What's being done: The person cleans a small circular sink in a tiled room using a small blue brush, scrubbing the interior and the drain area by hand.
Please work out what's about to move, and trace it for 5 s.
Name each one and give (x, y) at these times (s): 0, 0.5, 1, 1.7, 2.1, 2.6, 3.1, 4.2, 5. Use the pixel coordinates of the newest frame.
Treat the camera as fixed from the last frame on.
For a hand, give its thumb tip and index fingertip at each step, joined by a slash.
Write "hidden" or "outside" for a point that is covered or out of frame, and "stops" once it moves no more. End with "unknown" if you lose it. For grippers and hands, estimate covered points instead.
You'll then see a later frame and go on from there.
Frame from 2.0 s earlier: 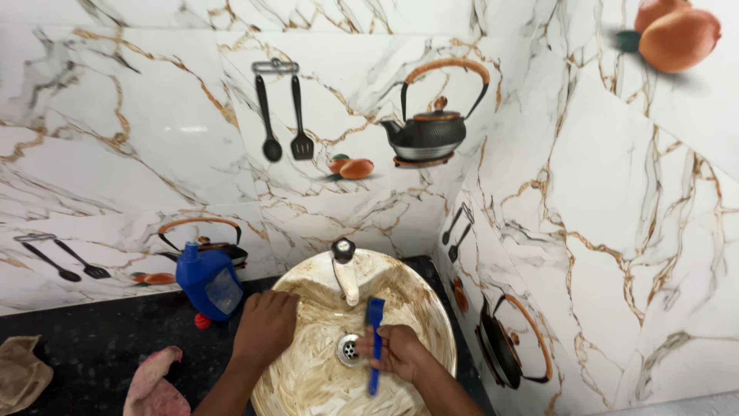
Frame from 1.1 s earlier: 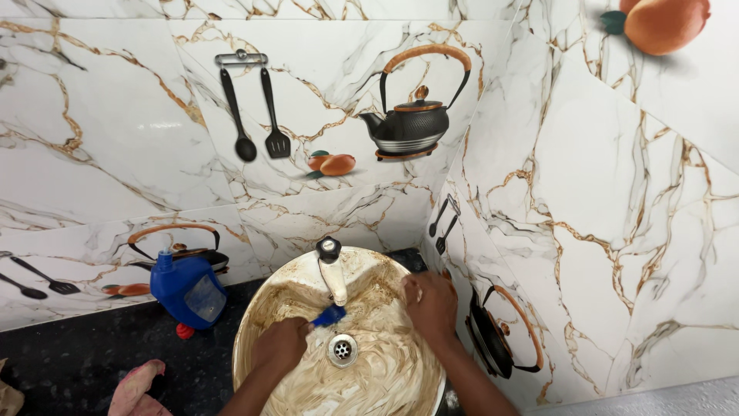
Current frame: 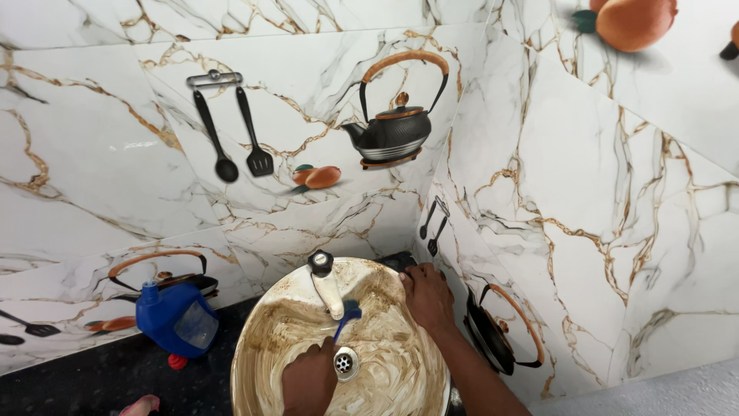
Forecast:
small blue scrub brush: (343, 322) (347, 315) (352, 310) (319, 325) (321, 330) (314, 333) (334, 327) (353, 321) (382, 315)
left hand: (333, 350)/(328, 343) (341, 347)/(333, 334) (350, 340)/(341, 330) (304, 346)/(305, 338) (305, 349)/(306, 347) (295, 346)/(296, 350) (319, 342)/(317, 345) (348, 332)/(347, 337) (377, 321)/(377, 324)

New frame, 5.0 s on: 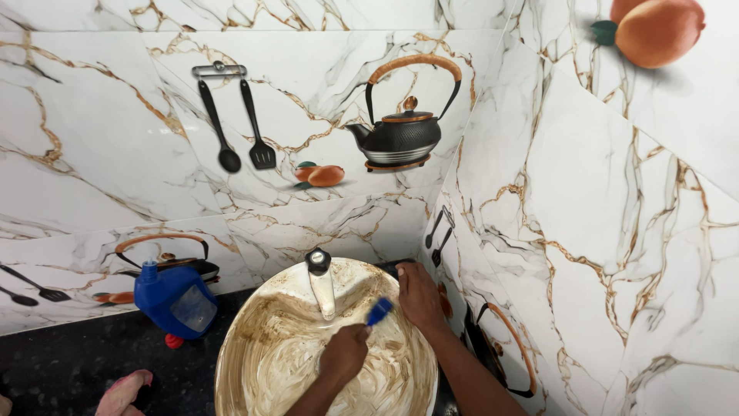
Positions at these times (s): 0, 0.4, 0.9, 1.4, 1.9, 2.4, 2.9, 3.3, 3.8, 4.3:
small blue scrub brush: (372, 320) (362, 311) (352, 313) (356, 332) (361, 330) (371, 321) (365, 318) (349, 325) (328, 332) (349, 327)
left hand: (365, 325)/(366, 329) (358, 318)/(358, 329) (343, 324)/(345, 327) (348, 338)/(348, 344) (356, 335)/(354, 340) (365, 327)/(365, 332) (360, 323)/(359, 333) (341, 328)/(340, 336) (324, 335)/(321, 339) (346, 331)/(345, 338)
right hand: (401, 269)/(399, 268) (402, 269)/(400, 267) (402, 267)/(400, 267) (399, 268)/(398, 268) (396, 270)/(394, 269) (420, 280)/(415, 284) stops

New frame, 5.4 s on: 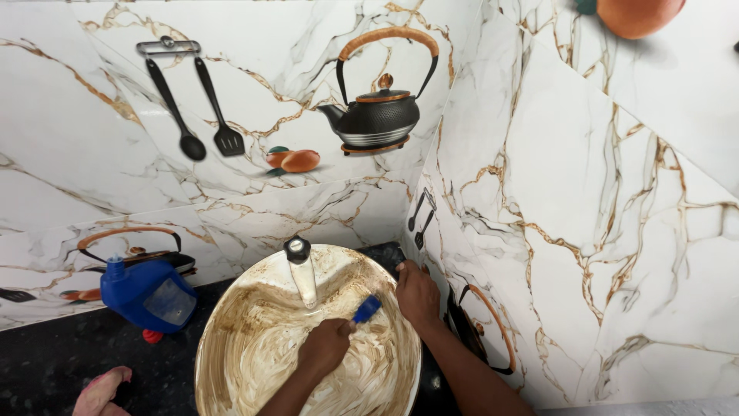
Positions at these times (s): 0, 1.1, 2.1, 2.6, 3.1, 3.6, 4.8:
small blue scrub brush: (359, 318) (347, 313) (342, 309) (350, 299) (324, 263) (348, 292) (376, 289)
left hand: (351, 321)/(352, 328) (339, 318)/(339, 326) (333, 335)/(341, 334) (316, 344)/(319, 335) (268, 333)/(265, 292) stops
right hand: (404, 267)/(401, 271) (403, 268)/(401, 271) (359, 311)/(365, 317) (354, 309)/(352, 309) (333, 268)/(326, 264) (352, 308)/(352, 296) (383, 301)/(384, 297)

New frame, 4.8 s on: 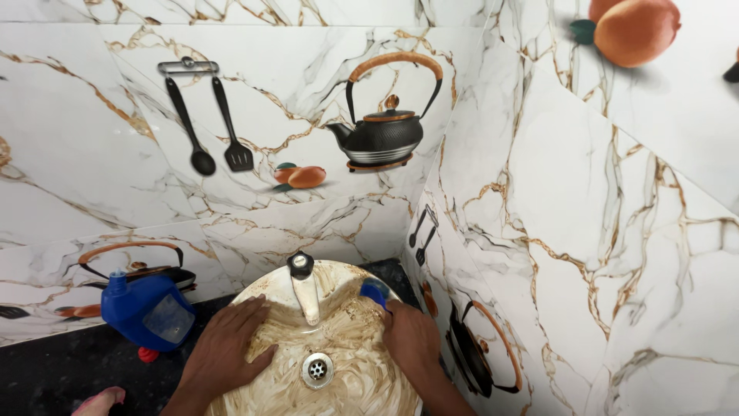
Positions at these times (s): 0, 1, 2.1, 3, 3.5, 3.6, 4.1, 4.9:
small blue scrub brush: (380, 300) (393, 313) (364, 305) (371, 317) (336, 331) (339, 331) (371, 315) (349, 318)
right hand: (387, 313)/(388, 308) (401, 328)/(403, 322) (375, 322)/(375, 322) (381, 329)/(382, 329) (342, 342)/(344, 341) (348, 338)/(347, 340) (378, 321)/(381, 318) (354, 327)/(356, 333)

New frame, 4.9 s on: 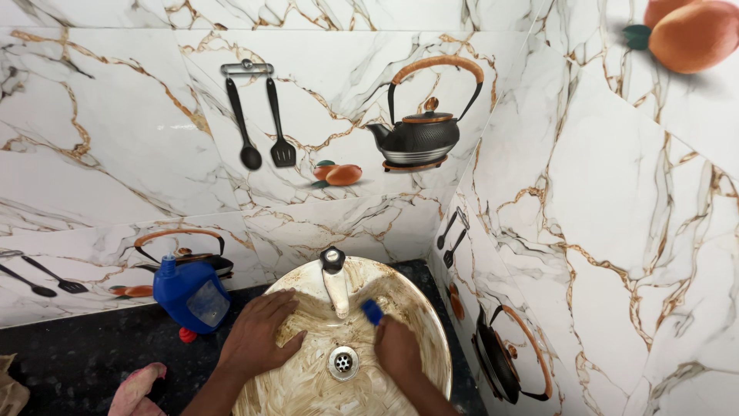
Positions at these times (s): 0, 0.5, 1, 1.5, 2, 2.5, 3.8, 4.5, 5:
small blue scrub brush: (376, 318) (401, 325) (387, 335) (380, 346) (390, 322) (392, 328) (403, 328) (410, 331) (411, 330)
left hand: (301, 335)/(296, 299) (301, 336)/(297, 303) (373, 361)/(370, 348) (374, 353)/(370, 361) (385, 327)/(384, 331) (386, 335)/(382, 335) (408, 340)/(406, 330) (419, 346)/(409, 328) (417, 349)/(407, 331)
right hand: (382, 327)/(383, 332) (402, 339)/(408, 332) (394, 341)/(385, 338) (457, 311)/(455, 306) (450, 305)/(445, 300) (444, 307)/(442, 296) (440, 298)/(436, 292) stops

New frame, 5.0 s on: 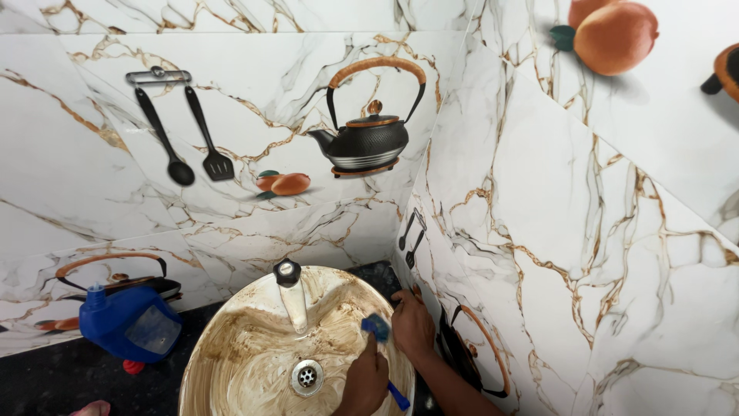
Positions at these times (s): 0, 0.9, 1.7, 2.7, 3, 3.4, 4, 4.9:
small blue scrub brush: (374, 339) (373, 341) (363, 321) (357, 313) (364, 314) (359, 315) (360, 316) (351, 328)
left hand: (381, 358)/(370, 339) (378, 364)/(369, 338) (372, 343)/(358, 318) (366, 340)/(351, 312) (369, 343)/(358, 315) (365, 343)/(353, 315) (368, 342)/(355, 316) (359, 351)/(345, 327)

